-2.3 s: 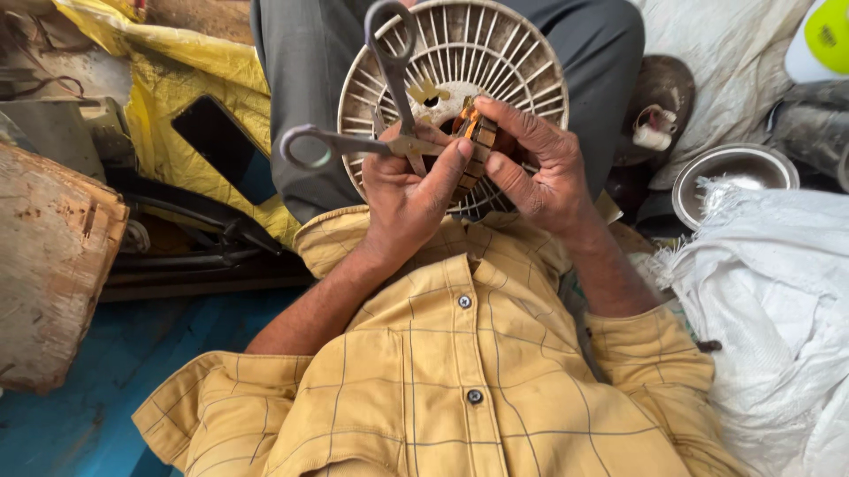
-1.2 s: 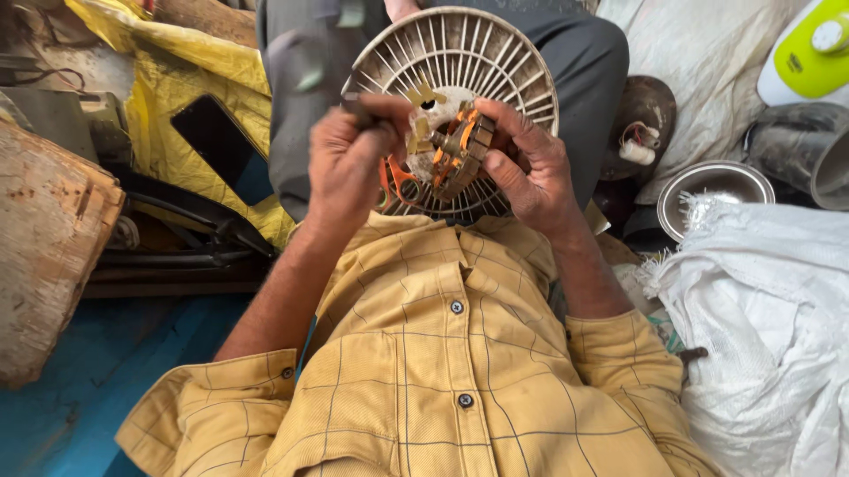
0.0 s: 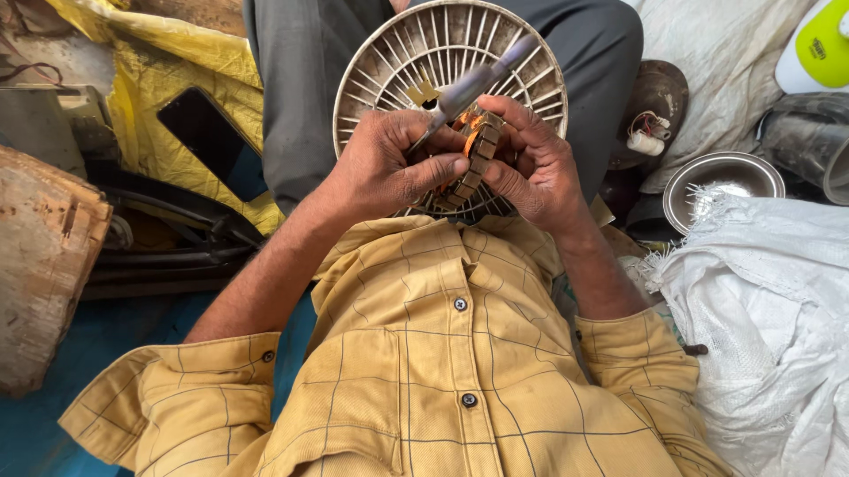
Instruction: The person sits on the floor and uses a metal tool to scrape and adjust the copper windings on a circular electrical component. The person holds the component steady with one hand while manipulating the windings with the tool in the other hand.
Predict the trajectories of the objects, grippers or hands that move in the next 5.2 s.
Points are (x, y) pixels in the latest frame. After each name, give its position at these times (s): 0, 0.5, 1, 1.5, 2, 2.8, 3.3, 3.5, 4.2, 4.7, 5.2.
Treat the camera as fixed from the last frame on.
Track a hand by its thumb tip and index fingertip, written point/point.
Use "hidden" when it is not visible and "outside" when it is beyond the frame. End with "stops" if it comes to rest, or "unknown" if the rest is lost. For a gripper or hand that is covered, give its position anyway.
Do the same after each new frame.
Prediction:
grey-handled scissors: (444, 111) (450, 134) (346, 94) (378, 127) (395, 124) (354, 102) (385, 104) (393, 107) (405, 110) (444, 111) (476, 135)
left hand: (464, 166)/(463, 149) (452, 184)/(457, 169) (380, 114)/(415, 115) (437, 161)/(432, 140) (448, 157)/(443, 145) (421, 133)/(421, 130) (444, 149)/(443, 141) (450, 152)/(446, 147) (454, 156)/(449, 151) (467, 171)/(460, 167) (454, 176)/(451, 165)
right hand: (486, 173)/(489, 102) (474, 198)/(492, 124) (481, 174)/(487, 94) (491, 187)/(501, 106) (484, 185)/(492, 107) (482, 179)/(485, 110) (480, 179)/(485, 113) (481, 179)/(486, 111) (479, 179)/(480, 107) (488, 181)/(490, 109) (483, 177)/(478, 108)

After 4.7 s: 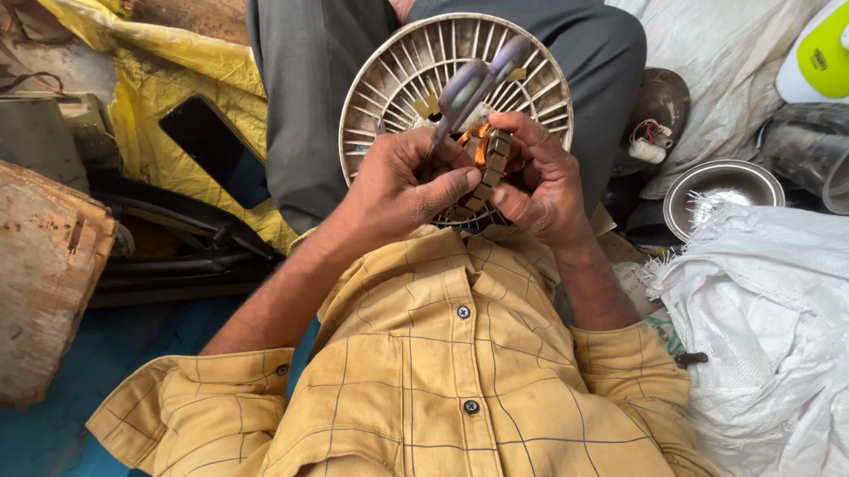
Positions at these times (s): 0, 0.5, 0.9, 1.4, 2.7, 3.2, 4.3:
grey-handled scissors: (448, 122) (480, 146) (338, 115) (390, 136) (414, 142) (430, 130) (438, 123)
left hand: (471, 182)/(464, 178) (458, 186)/(455, 175) (367, 129)/(403, 130) (436, 159)/(434, 146) (464, 168)/(457, 156) (440, 156)/(452, 146) (459, 178)/(460, 160)

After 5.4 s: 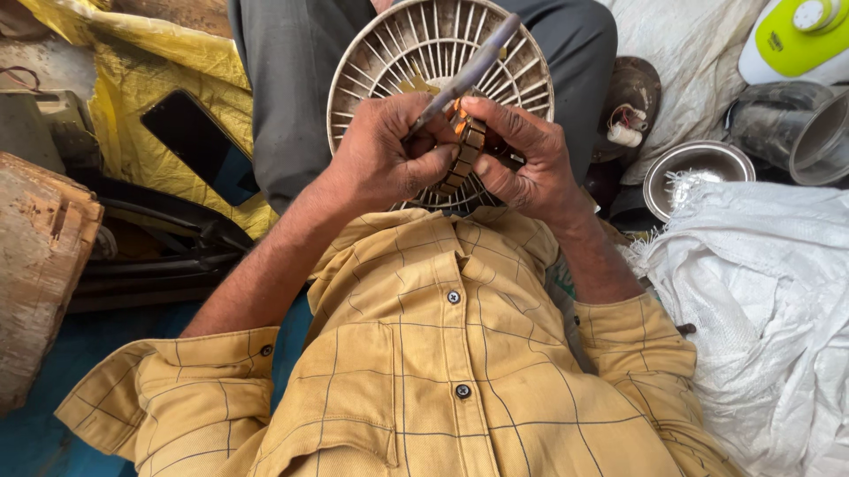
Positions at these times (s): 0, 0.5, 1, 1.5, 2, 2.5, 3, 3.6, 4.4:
grey-handled scissors: (440, 102) (349, 84) (342, 121) (361, 129) (368, 181) (381, 131) (388, 126) (399, 107) (447, 119)
left hand: (449, 150)/(443, 143) (373, 102)/(411, 109) (406, 144)/(408, 129) (423, 162)/(421, 146) (425, 185)/(433, 173) (441, 158)/(440, 147) (439, 150)/(439, 143) (452, 135)/(456, 124) (457, 155)/(456, 129)

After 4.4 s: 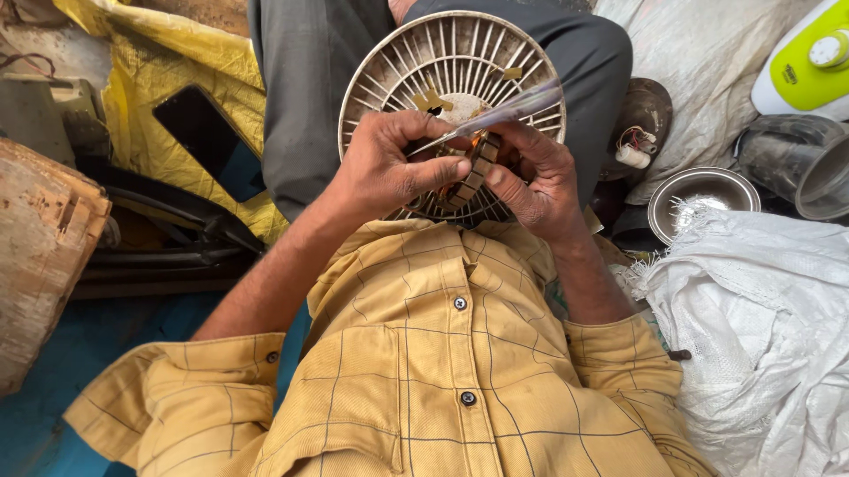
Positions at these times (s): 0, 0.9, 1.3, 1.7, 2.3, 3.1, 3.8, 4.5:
grey-handled scissors: (458, 131) (423, 82) (439, 135) (454, 133) (480, 157) (322, 104) (366, 139) (389, 142)
round motor stator with copper windings: (471, 168) (469, 158) (476, 161) (480, 162) (476, 141) (490, 151) (475, 158) (483, 149)
left hand: (465, 168)/(465, 142) (415, 116)/(421, 127) (446, 183)/(450, 169) (461, 181)/(452, 166) (449, 174)/(441, 168) (368, 132)/(376, 129) (424, 174)/(429, 160) (456, 175)/(454, 160)
right hand: (490, 175)/(490, 124) (488, 177)/(490, 121) (486, 196)/(492, 118) (488, 194)/(495, 122) (481, 190)/(482, 140) (526, 186)/(520, 106) (497, 190)/(499, 110) (495, 184)/(499, 107)

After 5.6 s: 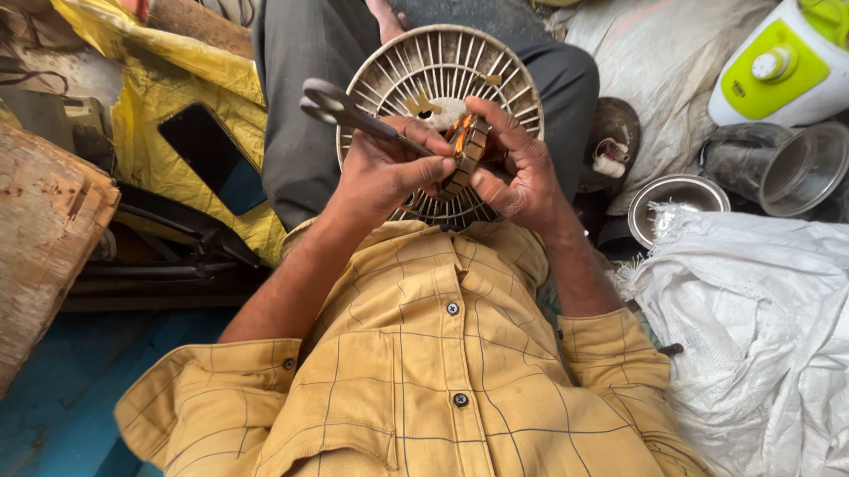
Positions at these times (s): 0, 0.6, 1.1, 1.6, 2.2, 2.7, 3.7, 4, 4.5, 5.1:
grey-handled scissors: (379, 130) (359, 180) (304, 139) (378, 122) (353, 128) (409, 125) (461, 148) (449, 173) (363, 98) (330, 100)
left hand: (449, 163)/(444, 152) (417, 198)/(413, 186) (378, 165)/(373, 155) (429, 144)/(426, 132) (410, 156)/(409, 150) (437, 165)/(435, 162) (436, 183)/(435, 157) (435, 190)/(438, 164) (389, 134)/(407, 141) (338, 112)/(377, 111)
right hand: (479, 175)/(477, 105) (454, 200)/(497, 110) (455, 204)/(478, 109) (480, 168)/(478, 112) (463, 190)/(475, 117) (477, 181)/(478, 116) (464, 198)/(475, 120) (468, 204)/(472, 117) (478, 172)/(470, 110) (481, 180)/(470, 112)

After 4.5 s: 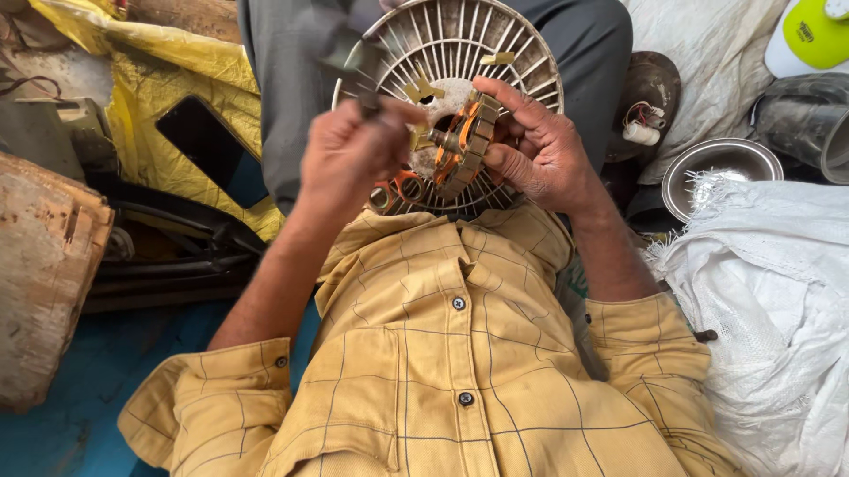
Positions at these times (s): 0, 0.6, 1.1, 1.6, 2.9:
grey-handled scissors: (361, 82) (324, 89) (412, 104) (331, 105) (402, 95)
round motor stator with copper windings: (466, 143) (466, 146) (469, 143) (467, 145) (492, 145)
left hand: (392, 119)/(411, 126) (333, 102)/(376, 96) (426, 148)/(441, 142) (397, 145)/(399, 125) (406, 142)/(398, 142)
right hand: (490, 157)/(480, 85) (493, 166)/(480, 87) (495, 159)/(486, 86) (493, 166)/(485, 85) (527, 172)/(513, 93)

